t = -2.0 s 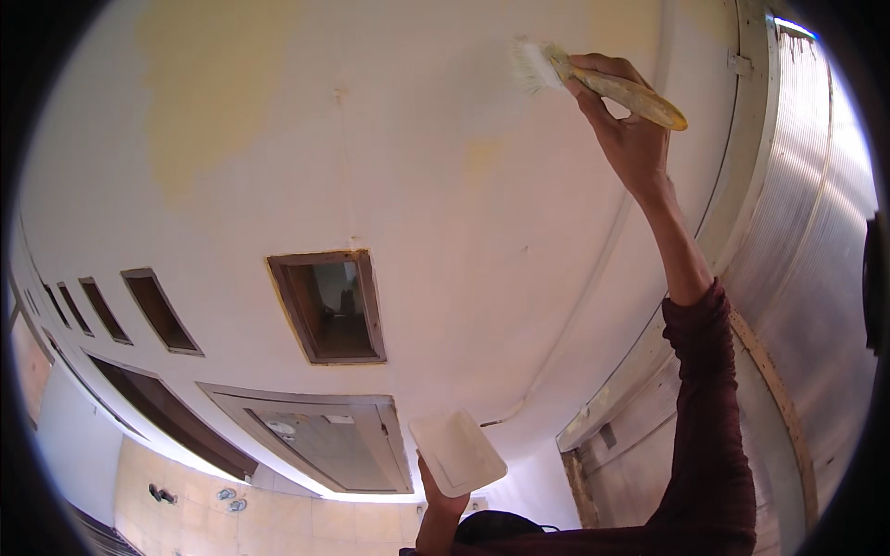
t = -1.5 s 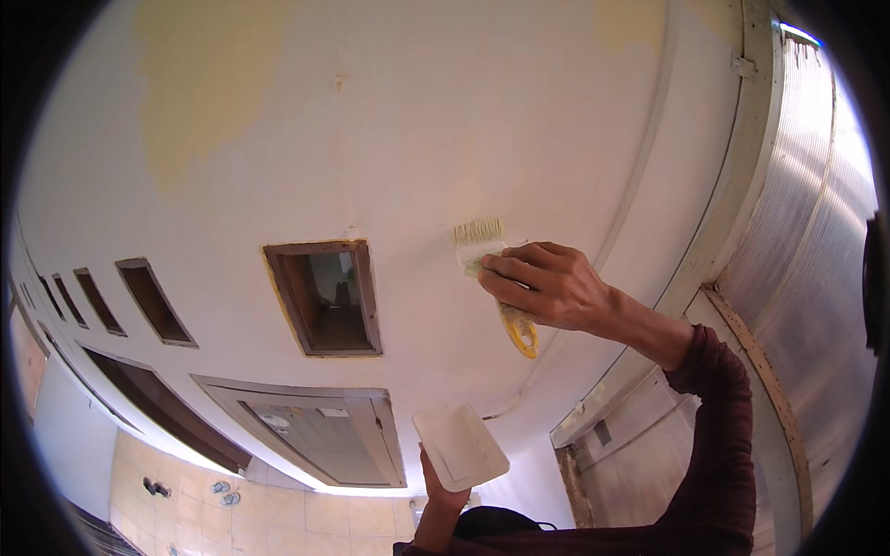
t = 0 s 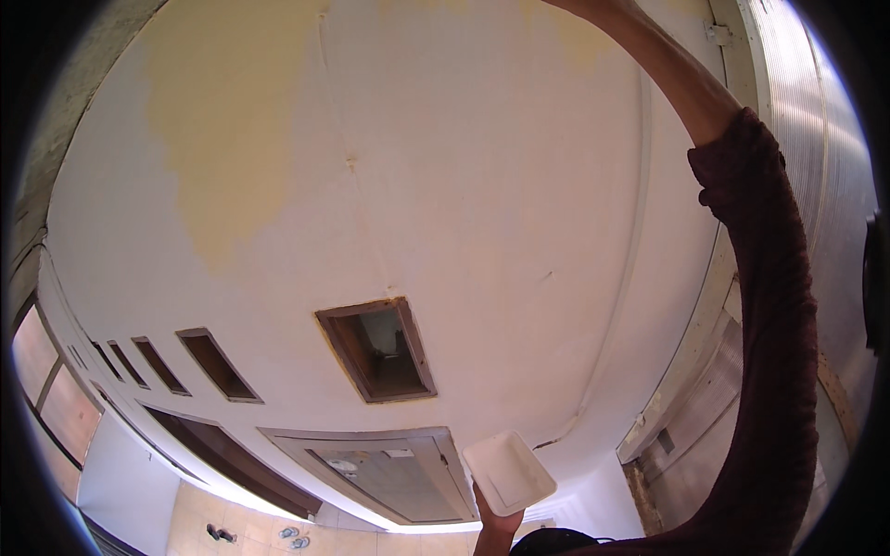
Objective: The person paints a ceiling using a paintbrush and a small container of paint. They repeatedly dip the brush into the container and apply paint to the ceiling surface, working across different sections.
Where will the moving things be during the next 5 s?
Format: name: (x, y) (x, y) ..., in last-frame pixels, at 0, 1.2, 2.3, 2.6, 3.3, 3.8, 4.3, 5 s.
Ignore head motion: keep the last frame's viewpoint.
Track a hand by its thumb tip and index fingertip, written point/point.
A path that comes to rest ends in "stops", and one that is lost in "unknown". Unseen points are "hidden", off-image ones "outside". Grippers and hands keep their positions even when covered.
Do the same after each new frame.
paintbrush with yellow handle: hidden (542, 73) (538, 284) (533, 296) (487, 327) (492, 79) (537, 299) (567, 359)
white rectangular paint container: (509, 473) (510, 479) (511, 481) (509, 484) (508, 484) (502, 486) stops
right hand: outside (547, 78)/(533, 63) (541, 287)/(530, 276) (535, 289)/(526, 280) (495, 328)/(485, 322) (510, 73)/(498, 58) (540, 299)/(529, 291) (543, 29)/(539, 15)

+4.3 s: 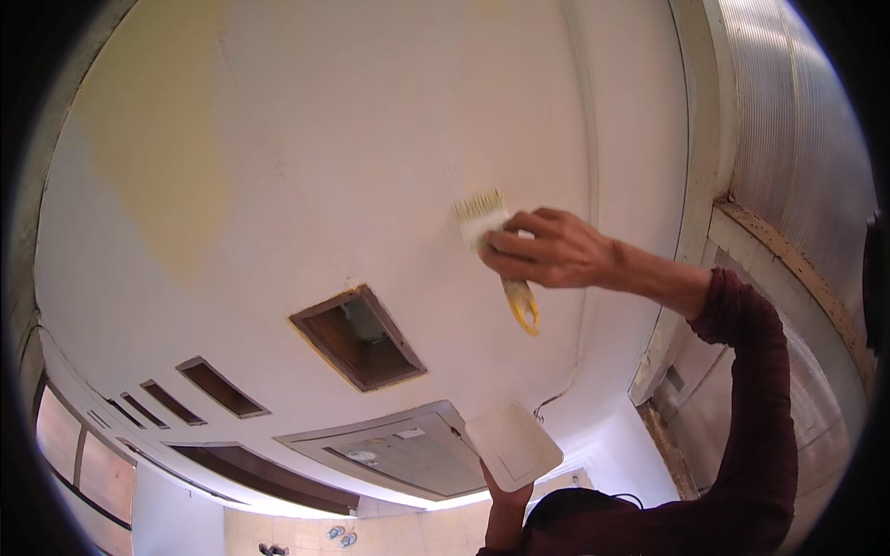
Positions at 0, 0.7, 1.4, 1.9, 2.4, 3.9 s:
paintbrush with yellow handle: (501, 259) (550, 314) (580, 350) (565, 398) (546, 414) (548, 424)
white rectangular paint container: (513, 446) (513, 453) (516, 465) (555, 435) (538, 437) (538, 440)
left hand: (481, 453)/(501, 433) (493, 437)/(513, 419) (491, 466)/(512, 450) (519, 434)/(545, 417) (516, 439)/(541, 423) (530, 431)/(536, 414)
right hand: (505, 258)/(489, 252) outside (576, 354)/(574, 347) (581, 385)/(572, 387) (607, 386)/(594, 394) (749, 235)/(754, 233)

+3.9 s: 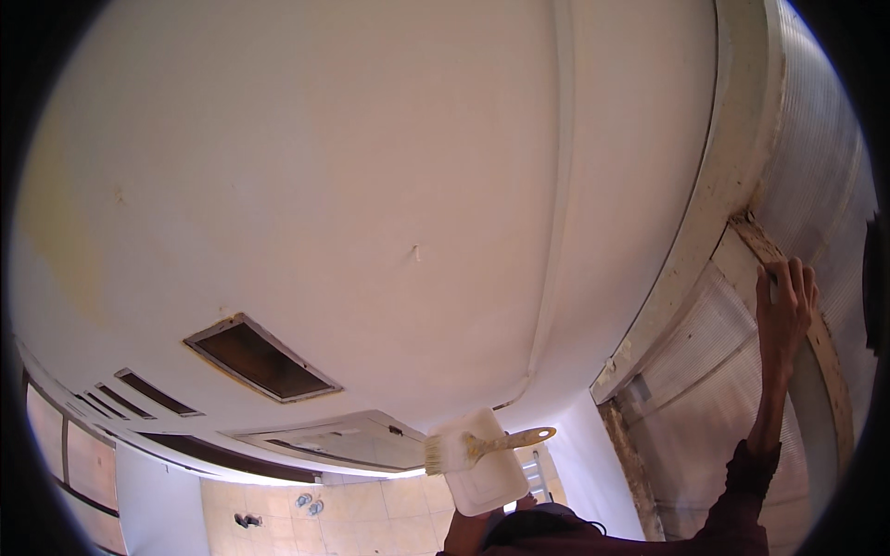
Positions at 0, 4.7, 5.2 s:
right hand: (768, 271)/(775, 270) (764, 301)/(763, 290) (760, 320)/(765, 320)

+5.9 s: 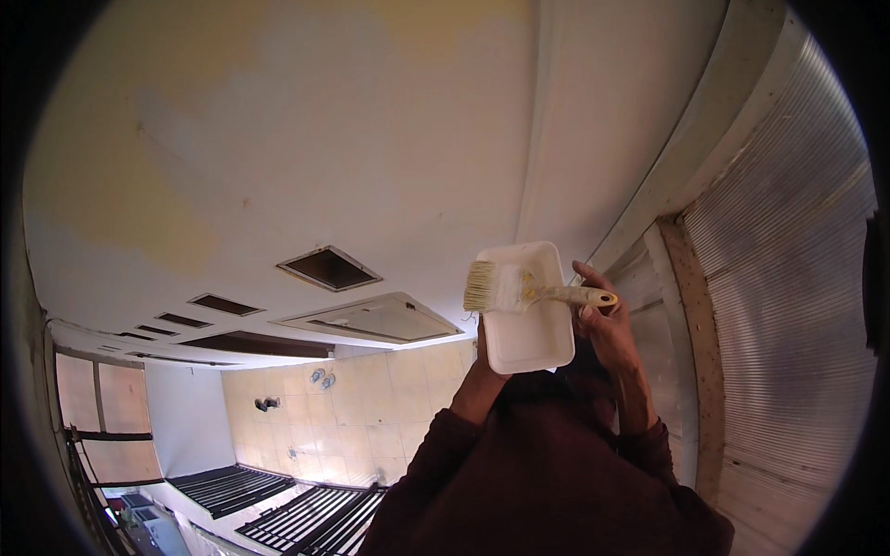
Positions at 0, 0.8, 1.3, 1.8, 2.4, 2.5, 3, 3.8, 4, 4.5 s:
paintbrush with yellow handle: (537, 292) (561, 288) (555, 283) (558, 269) (558, 272) (560, 267) outside hidden hidden hidden
white rectangular paint container: (524, 307) (526, 308) (515, 307) (508, 301) (494, 304) (490, 303) (469, 320) stops
left hand: (508, 300)/(527, 284) (485, 295)/(526, 277) (475, 296)/(514, 277) (470, 294)/(505, 276) (457, 294)/(485, 275) (452, 298)/(481, 279) (437, 321)/(462, 302) stops
right hand: (582, 306)/(575, 271) (564, 290)/(568, 274) (557, 285)/(559, 274) (559, 274)/(562, 270) (576, 269)/(571, 264) (581, 265)/(573, 257) outside unknown

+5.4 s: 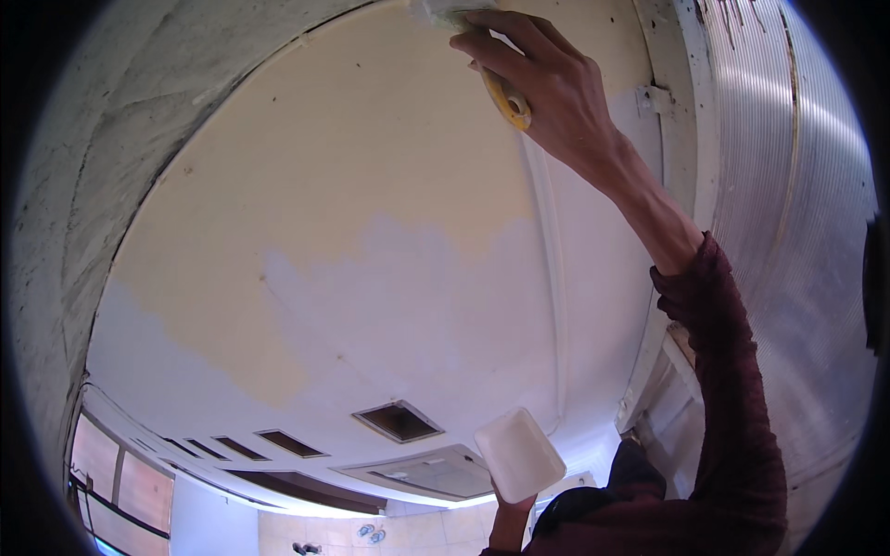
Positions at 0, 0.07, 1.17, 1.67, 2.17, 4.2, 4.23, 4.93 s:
paintbrush with yellow handle: (481, 47) (474, 45) (530, 147) (534, 44) (562, 264) (560, 233) (554, 223) (495, 134)
white rectangular paint container: (520, 455) (519, 454) hidden (522, 462) (527, 453) (523, 436) stops
right hand: (482, 72)/(457, 51) (480, 72)/(455, 51) (533, 158)/(514, 142) (497, 51)/(479, 32) (569, 287)/(553, 269) (559, 244)/(548, 222) (555, 242)/(544, 220) (504, 146)/(484, 131)

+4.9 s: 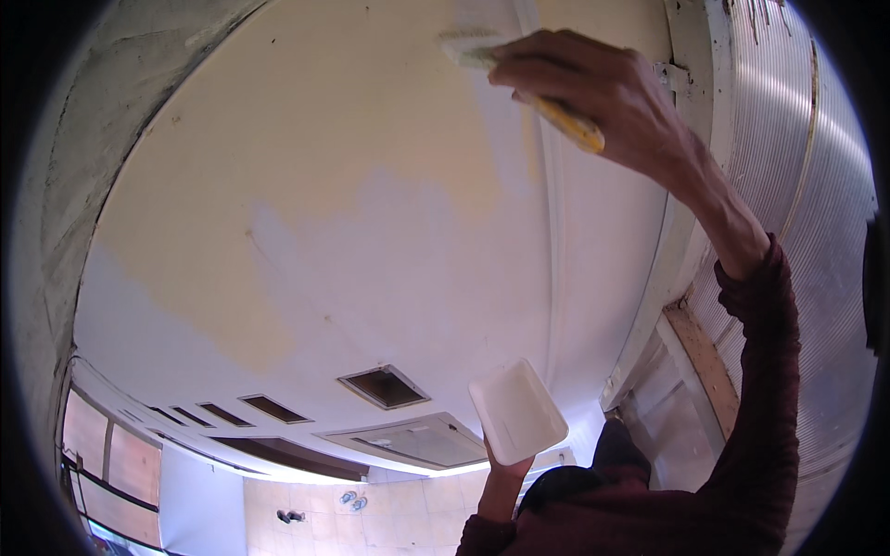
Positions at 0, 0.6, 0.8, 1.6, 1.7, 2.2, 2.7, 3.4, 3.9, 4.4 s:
paintbrush with yellow handle: (517, 83) (520, 203) (476, 49) (451, 20) (465, 16) (497, 153) (501, 34) (540, 136) (556, 267) (528, 0)
right hand: (525, 97)/(506, 78) (533, 210)/(513, 199) (493, 67)/(472, 43) (469, 37)/(431, 16) (477, 36)/(442, 12) (510, 179)/(502, 167) (506, 50)/(492, 31) (552, 162)/(540, 144) (568, 292)/(554, 278) (546, 25)/(526, 0)

